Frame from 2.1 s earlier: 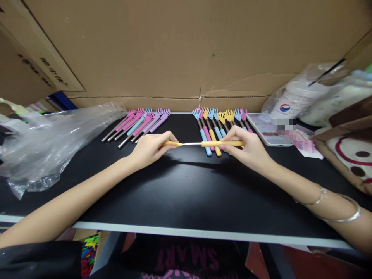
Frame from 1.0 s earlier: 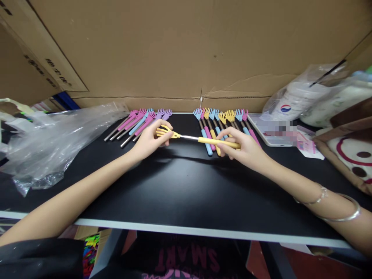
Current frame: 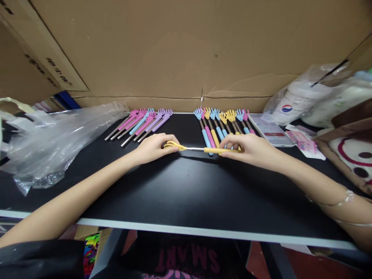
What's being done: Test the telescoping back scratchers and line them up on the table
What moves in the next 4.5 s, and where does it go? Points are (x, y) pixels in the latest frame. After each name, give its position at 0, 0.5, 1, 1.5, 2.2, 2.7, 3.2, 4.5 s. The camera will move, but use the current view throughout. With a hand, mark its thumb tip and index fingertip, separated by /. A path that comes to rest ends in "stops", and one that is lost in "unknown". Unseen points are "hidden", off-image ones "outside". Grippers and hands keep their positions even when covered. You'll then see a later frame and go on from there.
yellow telescoping back scratcher: (202, 150) (202, 159) (200, 161) stops
left hand: (181, 149)/(178, 149) (181, 160)/(179, 155) (176, 149)/(176, 154) (173, 150)/(176, 154) stops
right hand: (222, 154)/(222, 151) (224, 163)/(221, 160) (224, 167)/(220, 163) (228, 163)/(224, 161) (226, 163)/(223, 160) stops

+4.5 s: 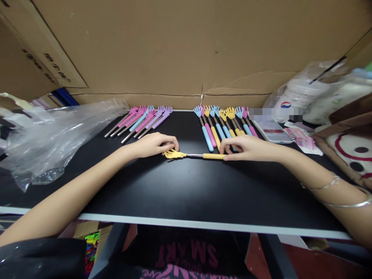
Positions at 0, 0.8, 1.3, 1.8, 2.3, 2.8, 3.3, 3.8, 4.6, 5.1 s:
yellow telescoping back scratcher: (199, 156) (197, 155) (198, 146) (201, 146) (204, 139) (207, 136) (202, 130) (201, 149) (206, 138) (212, 134)
left hand: (173, 146)/(175, 151) (172, 143)/(173, 145) (183, 151)/(179, 144) (187, 149)/(184, 146) (170, 144)/(168, 146) (164, 139)/(161, 143) (166, 132)/(163, 131) (188, 151)/(183, 149) (170, 142)/(167, 143) (164, 138)/(163, 141)
right hand: (223, 160)/(223, 157) (219, 161)/(220, 157) (214, 149)/(219, 147) (214, 150)/(217, 146) (240, 143)/(246, 150) (256, 137)/(264, 146) (238, 135)/(236, 140) (211, 153)/(213, 151) (247, 140)/(252, 149) (264, 134)/(262, 144)

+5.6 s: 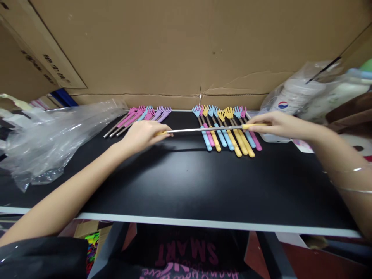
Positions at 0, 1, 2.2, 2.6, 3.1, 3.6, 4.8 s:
yellow telescoping back scratcher: (207, 129) (204, 124) (201, 147) (198, 148) (199, 126) (203, 124) (202, 141)
left hand: (171, 135)/(169, 134) (164, 128)/(162, 127) (184, 147)/(177, 146) (184, 149)/(179, 146) (159, 126)/(154, 127) (153, 125)/(145, 126) (182, 144)/(176, 143)
right hand: (240, 134)/(236, 134) (239, 127)/(250, 123) (216, 147)/(224, 148) (213, 151)/(221, 149) (238, 129)/(243, 130) (250, 126)/(256, 127) (224, 140)/(232, 141)

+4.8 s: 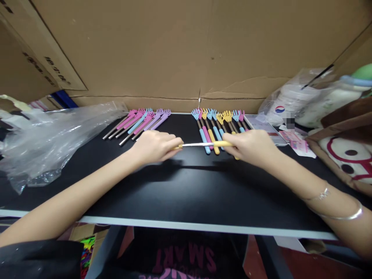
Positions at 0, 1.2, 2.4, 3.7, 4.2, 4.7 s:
yellow telescoping back scratcher: (201, 144) (202, 144) (209, 132) (200, 148) (207, 130) (206, 128)
left hand: (181, 147)/(174, 146) (176, 146)/(169, 146) (158, 131)/(150, 133) (177, 149)/(172, 147) (153, 126)/(144, 129) (156, 131)/(149, 134)
right hand: (223, 143)/(230, 144) (227, 142)/(234, 144) (251, 135)/(254, 141) (222, 155)/(222, 153) (258, 140)/(247, 135) (248, 126)/(252, 127)

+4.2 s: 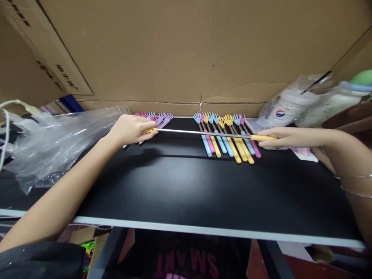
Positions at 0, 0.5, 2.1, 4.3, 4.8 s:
left hand: (156, 130)/(147, 132) (159, 134)/(152, 137) (163, 133)/(154, 135) (151, 135)/(153, 137) (146, 133)/(148, 135)
right hand: (260, 143)/(248, 139) (249, 130)/(253, 130) (264, 133)/(277, 139) unknown

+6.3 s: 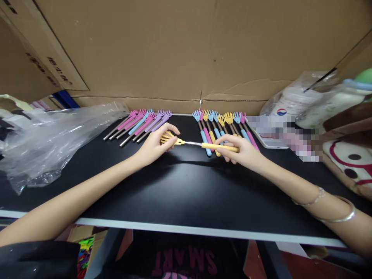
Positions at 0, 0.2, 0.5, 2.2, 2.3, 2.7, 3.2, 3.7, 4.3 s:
yellow telescoping back scratcher: (200, 144) (199, 146) (201, 139) (205, 141) (207, 137) (206, 137) (209, 133) (201, 150) (202, 145)
left hand: (178, 139)/(177, 136) (177, 139)/(176, 138) (168, 131)/(167, 132) (159, 138)/(161, 142) (154, 137)/(156, 141) (150, 137)/(147, 144) (157, 134)/(156, 140) (181, 147)/(180, 151) (174, 143)/(171, 146)
right hand: (216, 150)/(215, 148) (217, 153)/(214, 151) (239, 149)/(231, 151) (257, 143)/(252, 144) (267, 140)/(261, 145) (269, 138)/(263, 146) (266, 134)/(259, 137) (219, 157)/(215, 153) (235, 152)/(231, 153)

